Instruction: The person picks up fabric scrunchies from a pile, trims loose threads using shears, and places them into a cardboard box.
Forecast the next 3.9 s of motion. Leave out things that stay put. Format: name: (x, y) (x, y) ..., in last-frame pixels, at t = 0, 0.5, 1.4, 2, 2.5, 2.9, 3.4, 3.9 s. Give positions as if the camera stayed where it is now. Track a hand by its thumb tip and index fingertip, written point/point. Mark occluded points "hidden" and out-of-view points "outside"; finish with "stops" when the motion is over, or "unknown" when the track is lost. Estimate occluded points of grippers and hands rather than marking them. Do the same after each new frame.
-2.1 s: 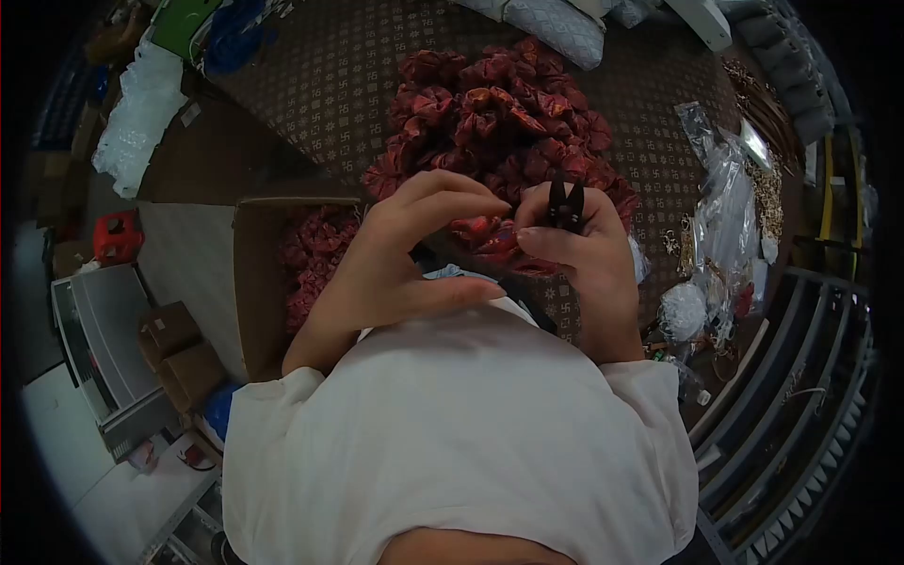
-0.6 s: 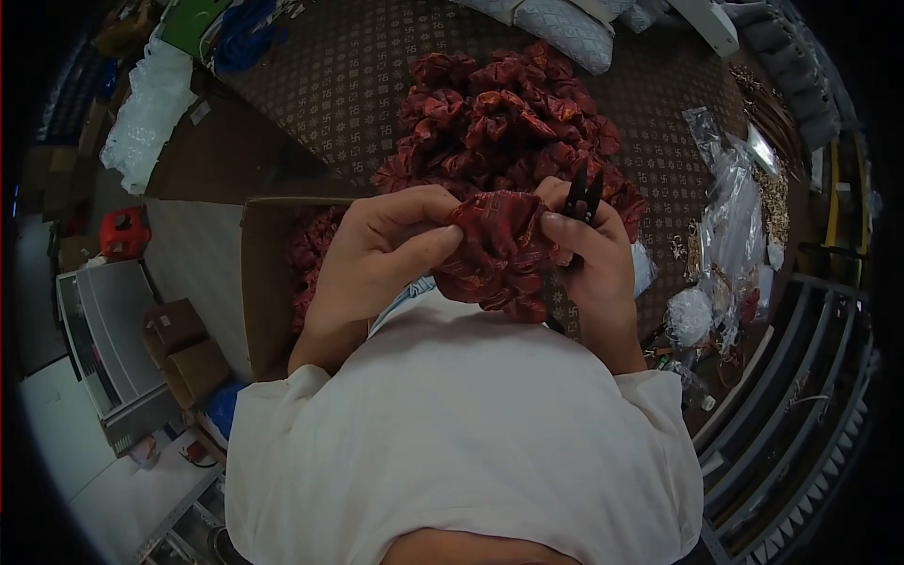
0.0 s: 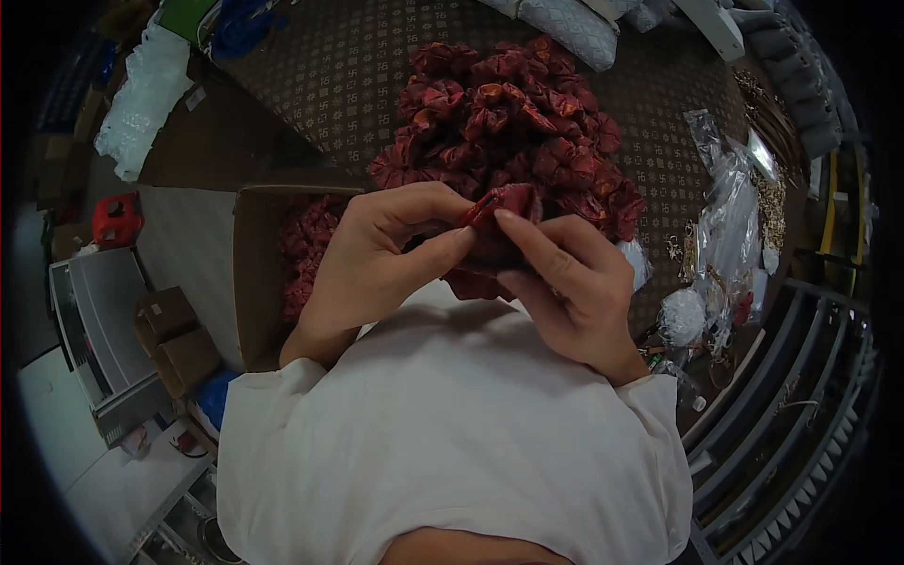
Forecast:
black thread shears: (517, 251) (595, 190) (596, 225) (588, 236) (610, 218) (605, 223) (591, 231) (555, 205)
red patterned scrunchie: (492, 240) (489, 227) (501, 263) (493, 226) (479, 220) (499, 219) (487, 238) (488, 276)
left hand: (467, 241)/(481, 226) (435, 223)/(457, 202) (464, 241)/(481, 216) (445, 222)/(456, 196) (407, 212)/(413, 197) (461, 236)/(466, 189) (457, 223)/(464, 200) (470, 230)/(483, 211)
right hand: (504, 277)/(505, 215) (561, 220)/(573, 157) (555, 242)/(564, 201) (539, 264)/(556, 210) (548, 238)/(578, 206) (550, 239)/(576, 211) (568, 241)/(596, 169) (515, 217)/(506, 179)

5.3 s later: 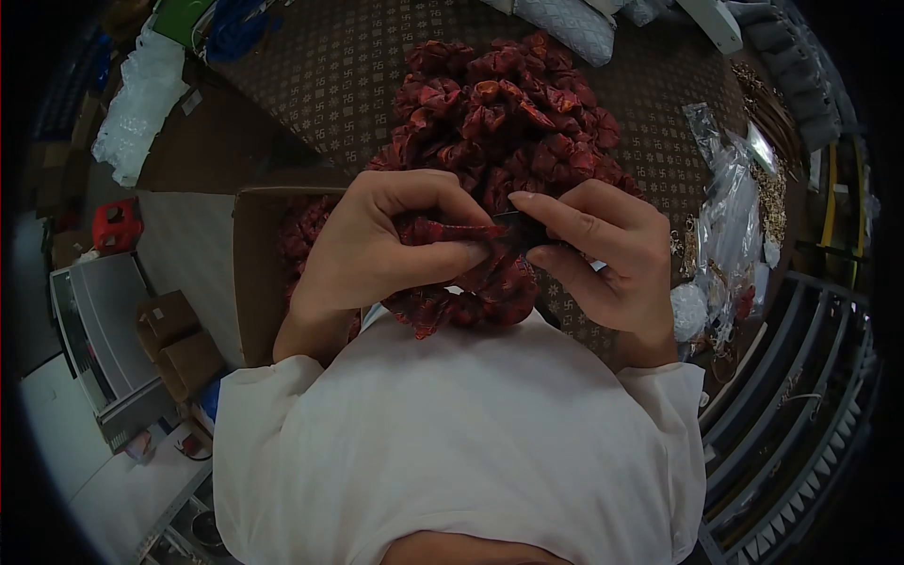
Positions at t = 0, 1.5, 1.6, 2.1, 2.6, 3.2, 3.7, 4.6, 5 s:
black thread shears: (520, 230) (521, 243) (521, 247) (521, 247) (527, 248) (521, 246) (538, 233) (596, 177) (574, 202)
left hand: (478, 253)/(486, 236) (483, 264)/(491, 247) (483, 263)/(491, 247) (479, 270)/(487, 253) (479, 267)/(486, 250) (480, 267)/(488, 251) (495, 260)/(483, 250) (480, 254)/(465, 247) (487, 247)/(478, 227)
right hand: (531, 256)/(524, 196) (525, 280)/(520, 211) (526, 273)/(518, 212) (525, 263)/(527, 222) (530, 275)/(532, 217) (525, 266)/(526, 217) (508, 236)/(513, 229) (540, 195)/(543, 199) (521, 215)/(528, 217)

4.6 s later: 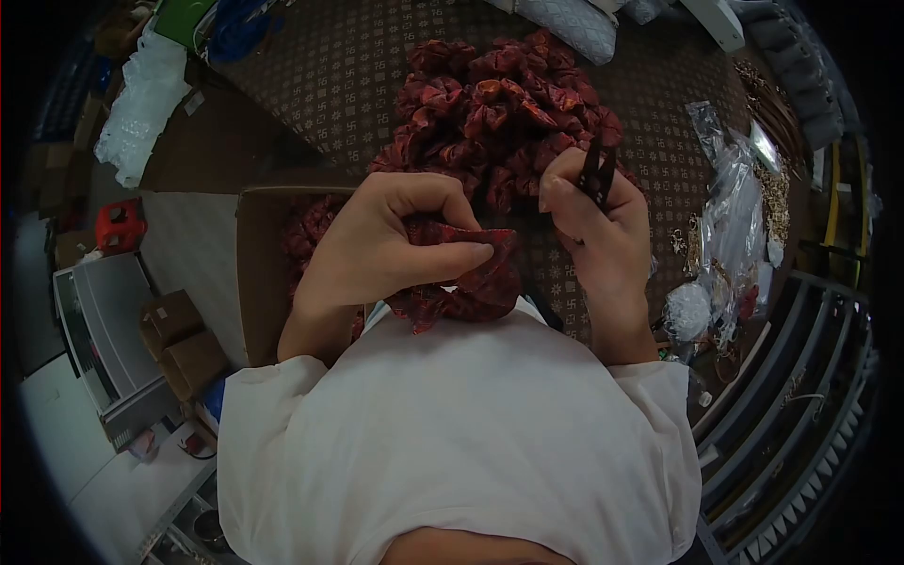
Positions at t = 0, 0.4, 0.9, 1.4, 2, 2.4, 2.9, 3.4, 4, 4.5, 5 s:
black thread shears: (596, 177) (574, 202) (504, 230) (500, 230) (567, 138) (556, 173) (545, 205) (590, 192) (549, 237) (521, 247) (506, 247)
red patterned scrunchie: (459, 278) (475, 267) (459, 274) (459, 278) (402, 246) hidden hidden hidden hidden hidden hidden
red patterned scrunchie: hidden hidden hidden hidden (515, 188) (508, 184) (493, 191) (481, 187) (469, 275) (460, 277) (459, 269)
left hand: (480, 254)/(465, 247) (486, 247)/(478, 227) (474, 253)/(472, 232) (479, 255)/(472, 236) (393, 227)/(389, 212) (309, 220)/(292, 205) (483, 211)/(472, 180) (452, 198)/(450, 168) (481, 272)/(481, 223) (473, 268)/(481, 236) (472, 265)/(481, 239)
right hand: (540, 195)/(543, 199) (521, 215)/(528, 217) (510, 254)/(510, 198) (512, 247)/(509, 204) (525, 140)/(534, 161) (496, 194)/(508, 193) (515, 202)/(518, 198) (548, 199)/(542, 185) (499, 264)/(503, 241) (517, 273)/(523, 203) (514, 266)/(513, 217)

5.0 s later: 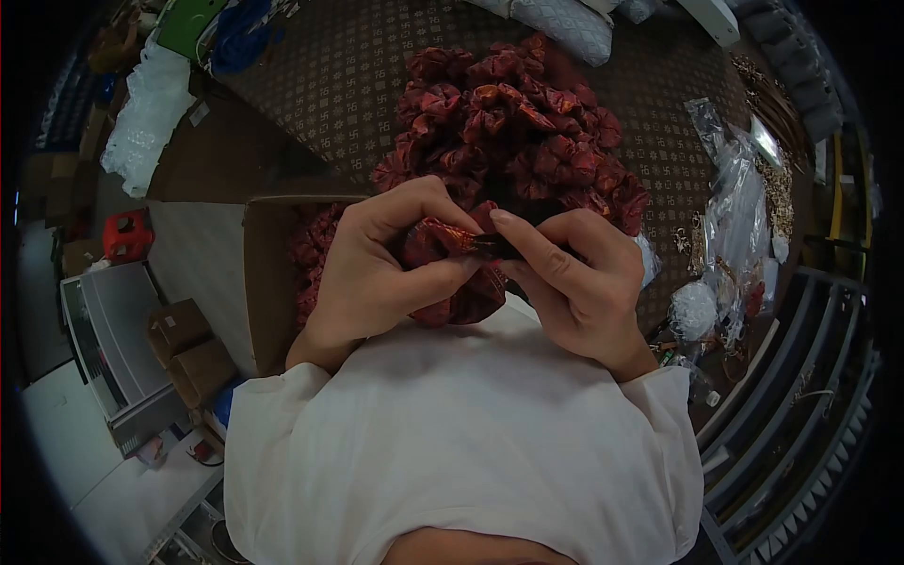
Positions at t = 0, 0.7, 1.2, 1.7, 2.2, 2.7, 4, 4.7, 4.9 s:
black thread shears: (497, 246) (551, 234) (591, 214) (559, 223) (579, 215) (601, 204) (632, 229) (616, 275) (614, 272)
red patterned scrunchie: (453, 268) (457, 281) (486, 226) (483, 235) (471, 261) (479, 273) (503, 250) (471, 210) (468, 210)
left hand: (465, 264)/(473, 238) (460, 267)/(464, 241) (441, 189)/(415, 144) (476, 225)/(488, 190) (448, 232)/(481, 219) (433, 253)/(473, 223) (447, 267)/(456, 235) (422, 236)/(395, 267) (413, 236)/(388, 268)
right hand: (508, 265)/(502, 216) (515, 251)/(508, 176) (523, 239)/(535, 184) (520, 262)/(513, 170) (536, 222)/(525, 215) (555, 210)/(542, 204) (580, 223)/(573, 211) (557, 245)/(575, 231) (554, 242)/(573, 229)

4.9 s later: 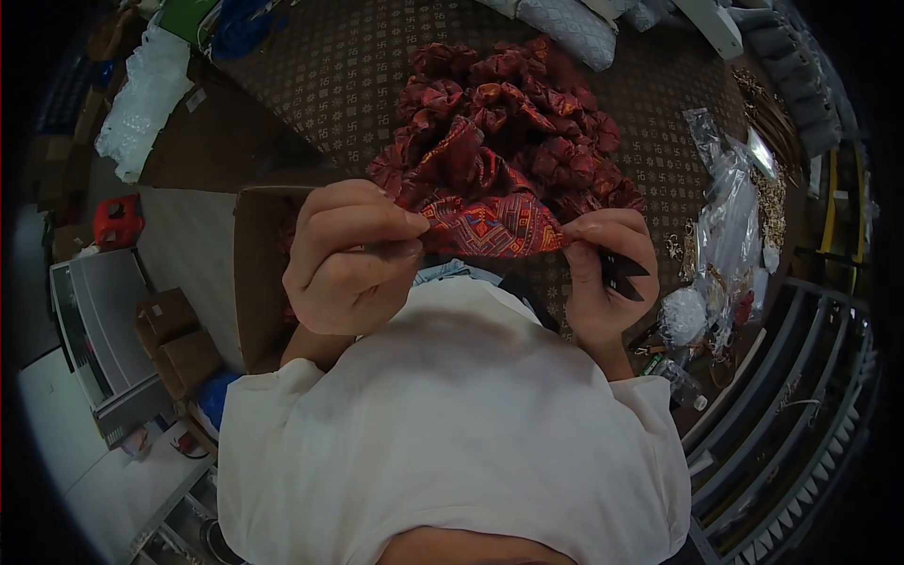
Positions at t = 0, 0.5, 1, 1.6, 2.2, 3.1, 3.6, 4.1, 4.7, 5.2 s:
black thread shears: (619, 273) (540, 230) (554, 234) (552, 218) (567, 236) (504, 254) (581, 205) (550, 254) (554, 226) (514, 232)
red patterned scrunchie: (477, 205) (499, 283) (493, 221) (496, 224) (472, 277) (467, 289) (472, 283) (473, 284) (470, 274) (458, 277)
left hand: (421, 228)/(396, 260) (482, 248)/(488, 242) (498, 237)/(483, 197) (473, 218)/(481, 195) (475, 252)/(479, 242) (475, 270)/(480, 252) (479, 266)/(484, 256) (481, 243)/(476, 244) (476, 257)/(483, 234) (470, 255)/(479, 236)
right hand: (560, 241)/(581, 229) (498, 240)/(490, 195) (518, 200)/(532, 189) (519, 211)/(525, 200) (519, 246)/(522, 226) (520, 274)/(509, 222) (563, 210)/(569, 166) (505, 267)/(515, 254) (511, 248)/(513, 238) (516, 256)/(516, 198)

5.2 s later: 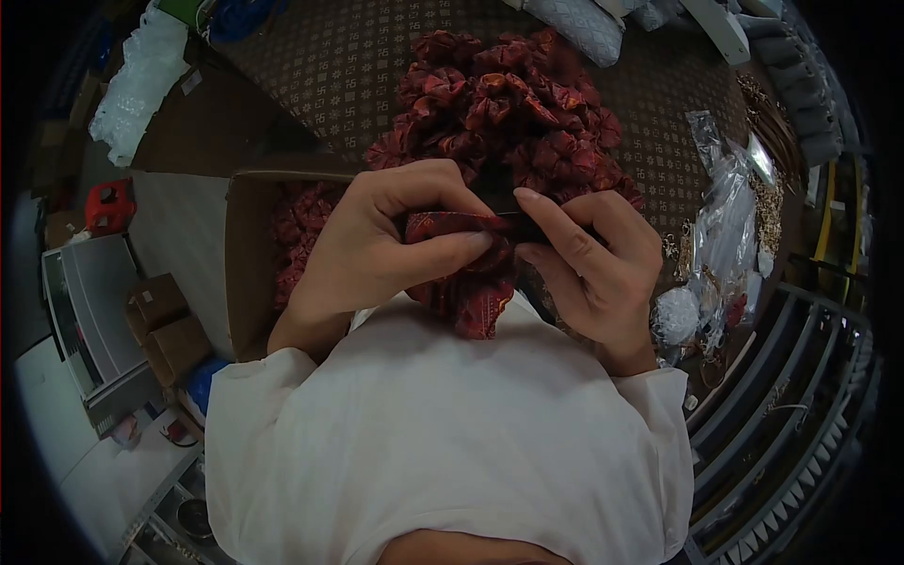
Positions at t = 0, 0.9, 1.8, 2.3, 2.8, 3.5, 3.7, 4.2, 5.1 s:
black thread shears: (523, 227) (568, 217) (537, 208) (567, 189) (532, 242) (477, 268) (477, 267) (481, 263) (520, 243)
red patterned scrunchie: (463, 271) (466, 273) (442, 282) (430, 298) (428, 306) (432, 306) (434, 305) (436, 302) (425, 283)
left hand: (476, 249)/(487, 230) (470, 255)/(484, 237) (453, 257)/(453, 242) (438, 283)/(449, 262) (433, 285)/(445, 262) (440, 286)/(455, 261) (440, 285)/(455, 260) (446, 279)/(459, 256) (401, 211)/(412, 205)
right hand: (522, 252)/(528, 193) (524, 237)/(531, 187) (488, 219)/(495, 206) (492, 214)/(502, 217) (482, 253)/(489, 221) (478, 296)/(471, 230) (481, 290)/(473, 235) (484, 287)/(480, 235) (473, 262)/(483, 254)

